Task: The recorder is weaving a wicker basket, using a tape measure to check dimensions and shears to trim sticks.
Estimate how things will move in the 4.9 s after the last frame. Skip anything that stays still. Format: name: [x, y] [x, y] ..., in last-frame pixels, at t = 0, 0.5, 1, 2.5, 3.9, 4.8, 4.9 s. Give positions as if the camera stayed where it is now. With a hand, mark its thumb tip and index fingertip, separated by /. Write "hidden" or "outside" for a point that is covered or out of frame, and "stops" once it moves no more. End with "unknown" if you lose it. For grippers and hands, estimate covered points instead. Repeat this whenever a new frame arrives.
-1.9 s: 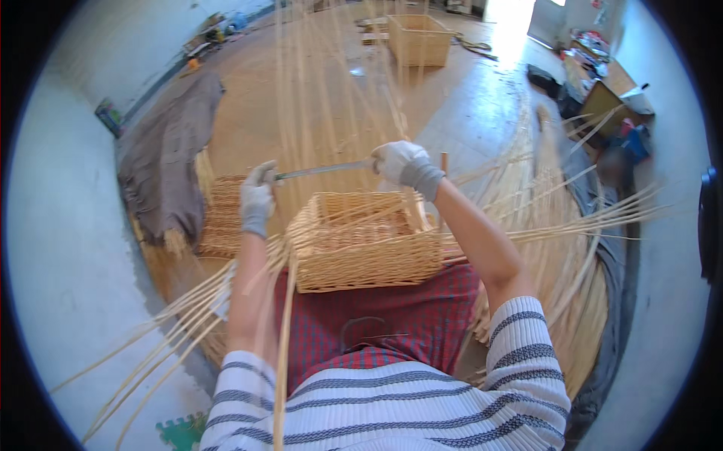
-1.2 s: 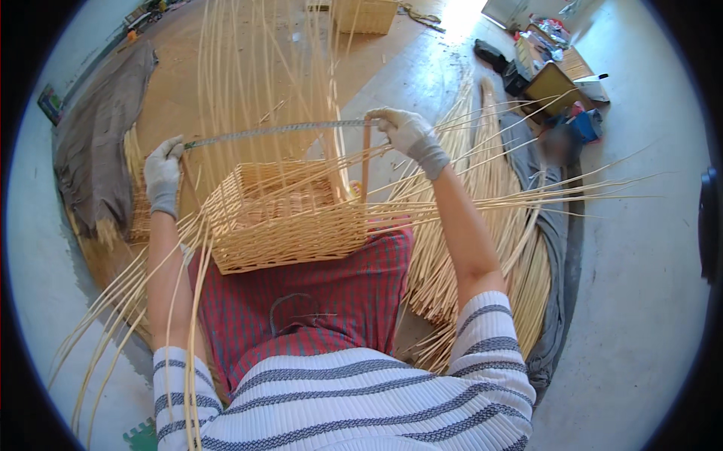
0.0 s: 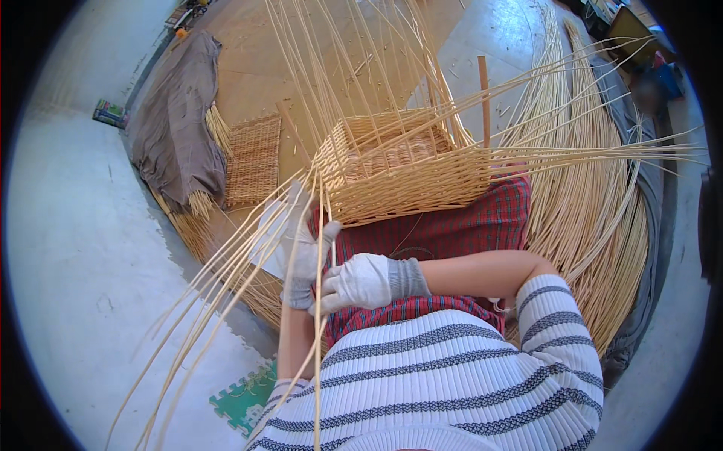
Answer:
left hand: [323, 213]/[314, 198] [350, 224]/[332, 206] [369, 178]/[359, 176] [363, 177]/[367, 174] [399, 158]/[398, 168] [441, 144]/[438, 152] [443, 144]/[439, 150]
right hand: [335, 305]/[304, 309] [434, 152]/[438, 145] [438, 154]/[440, 152] [411, 177]/[413, 163] [425, 107]/[425, 80] [478, 88]/[468, 73] [495, 99]/[485, 88]

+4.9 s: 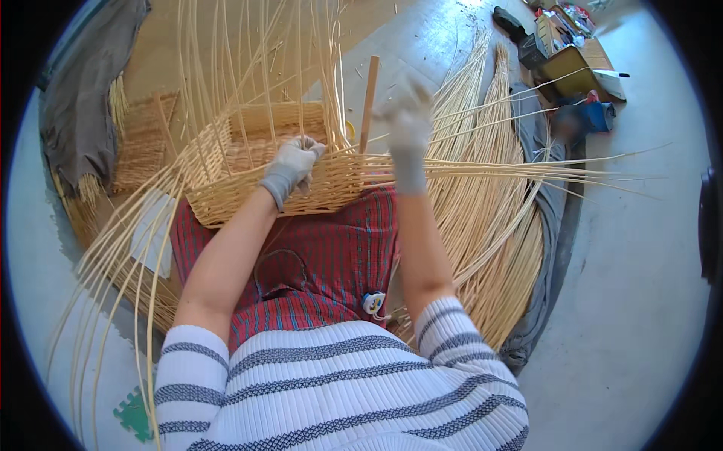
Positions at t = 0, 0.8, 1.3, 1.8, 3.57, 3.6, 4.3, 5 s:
partly woven wicker basket: [275, 165] [264, 155] [261, 156] [271, 154] [278, 152] [274, 152] [272, 153] [266, 154]
left hand: [323, 145]/[318, 151] [178, 223]/[171, 211] [143, 221]/[151, 199] [220, 181]/[203, 167] [258, 152]/[252, 153] [256, 145]/[247, 144] [287, 142]/[285, 139] [289, 142]/[288, 144]
right hand: [386, 106]/[378, 92] [193, 275]/[178, 258] [270, 156]/[267, 168] [296, 138]/[293, 135] [327, 135]/[321, 130] [327, 138]/[321, 135] [321, 90]/[341, 56] [327, 114]/[336, 99]

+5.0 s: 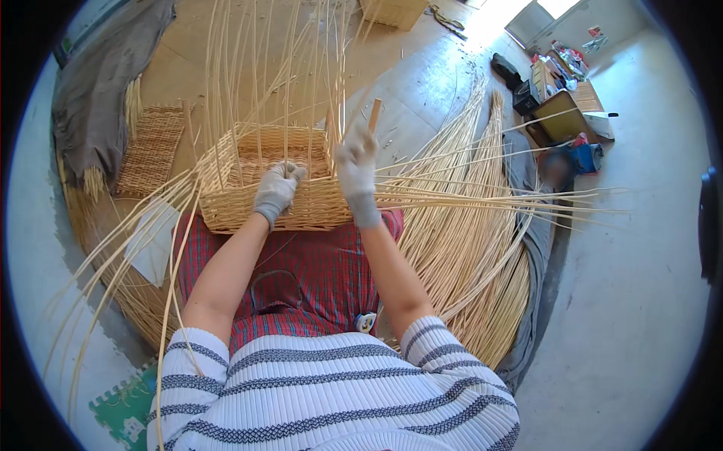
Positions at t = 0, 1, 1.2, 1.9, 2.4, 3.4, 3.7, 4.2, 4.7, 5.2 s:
left hand: [300, 171]/[298, 173] [352, 185]/[353, 151] [357, 194]/[358, 160] [375, 105]/[367, 91] [225, 227]/[229, 220] [214, 208]/[207, 192] [216, 208]/[205, 194] [219, 213]/[209, 198] [243, 177]/[236, 180] [252, 174]/[236, 181]
right hand: [340, 149]/[348, 136] [428, 153]/[416, 152] [370, 175]/[363, 160] [350, 164]/[361, 165] [347, 157]/[373, 151] [215, 112]/[237, 91] [203, 111]/[203, 118] [275, 171]/[268, 167] [251, 129]/[248, 104] [316, 176]/[310, 173]

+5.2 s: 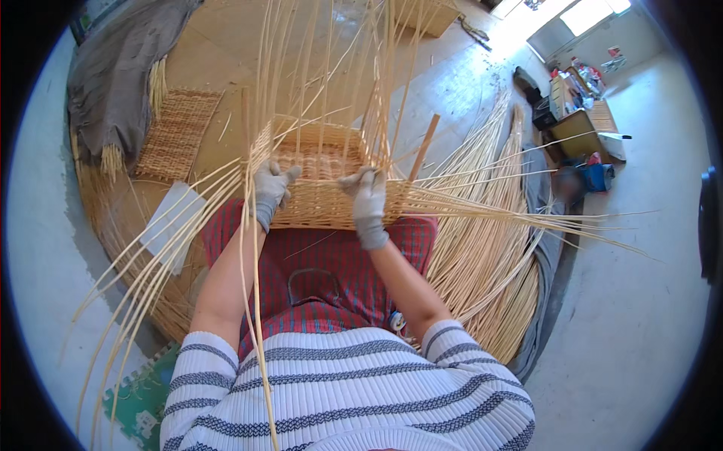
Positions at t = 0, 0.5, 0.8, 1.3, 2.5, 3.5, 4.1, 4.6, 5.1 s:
left hand: [296, 168]/[279, 174] [322, 175]/[320, 169] [329, 176]/[325, 171] [372, 172]/[363, 179] [257, 192]/[258, 160] [268, 179]/[244, 157] [280, 186]/[278, 176] [306, 168]/[302, 164] [333, 169]/[327, 160]
right hand: [364, 177]/[357, 174] [358, 154]/[364, 139] [393, 174]/[393, 164] [421, 145]/[431, 130] [285, 239]/[287, 237] [282, 103]/[291, 81] [353, 187]/[356, 184] [363, 165]/[367, 152] [388, 171]/[390, 165]

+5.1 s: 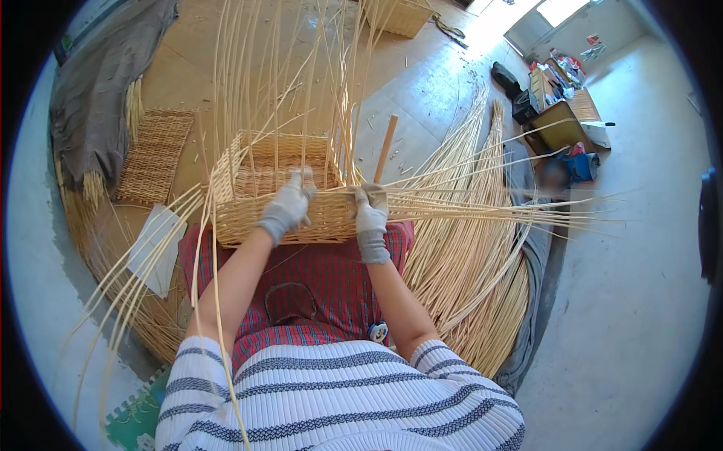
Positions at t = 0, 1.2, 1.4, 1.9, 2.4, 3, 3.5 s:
left hand: [302, 184]/[297, 175] [304, 177]/[298, 180] [308, 181]/[305, 185] [335, 210]/[355, 176] [269, 228]/[271, 213] [218, 220]/[214, 204] [224, 235]/[207, 194]
right hand: [359, 183]/[360, 176] [304, 167]/[321, 130] [344, 156]/[359, 135] [390, 165]/[403, 152] [373, 178]/[378, 161] [233, 155]/[271, 148] [211, 140]/[223, 138]

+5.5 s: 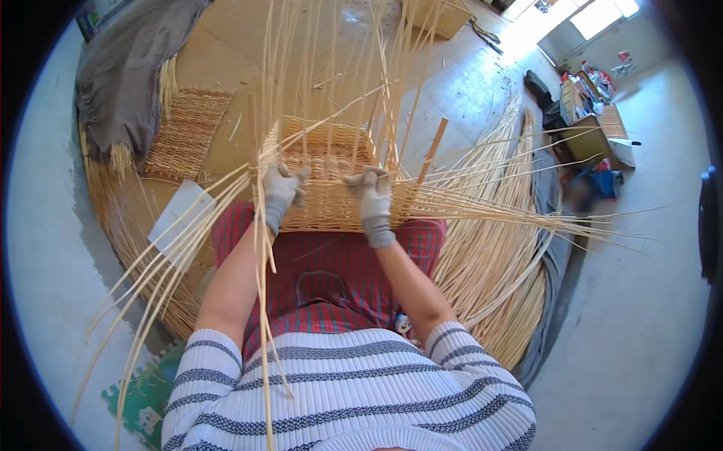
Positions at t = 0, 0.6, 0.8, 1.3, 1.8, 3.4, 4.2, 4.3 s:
left hand: [300, 170]/[286, 173] [335, 175]/[331, 169] [336, 162]/[335, 147] [384, 173]/[377, 176] [249, 193]/[243, 193] [277, 176]/[257, 156] [306, 176]/[305, 171] [311, 169]/[308, 173]
right hand: [370, 180]/[361, 176] [367, 130]/[371, 112] [417, 190]/[417, 182] [433, 177]/[450, 162] [340, 208]/[340, 186] [291, 110]/[306, 76] [357, 173]/[362, 163] [337, 142]/[344, 118]

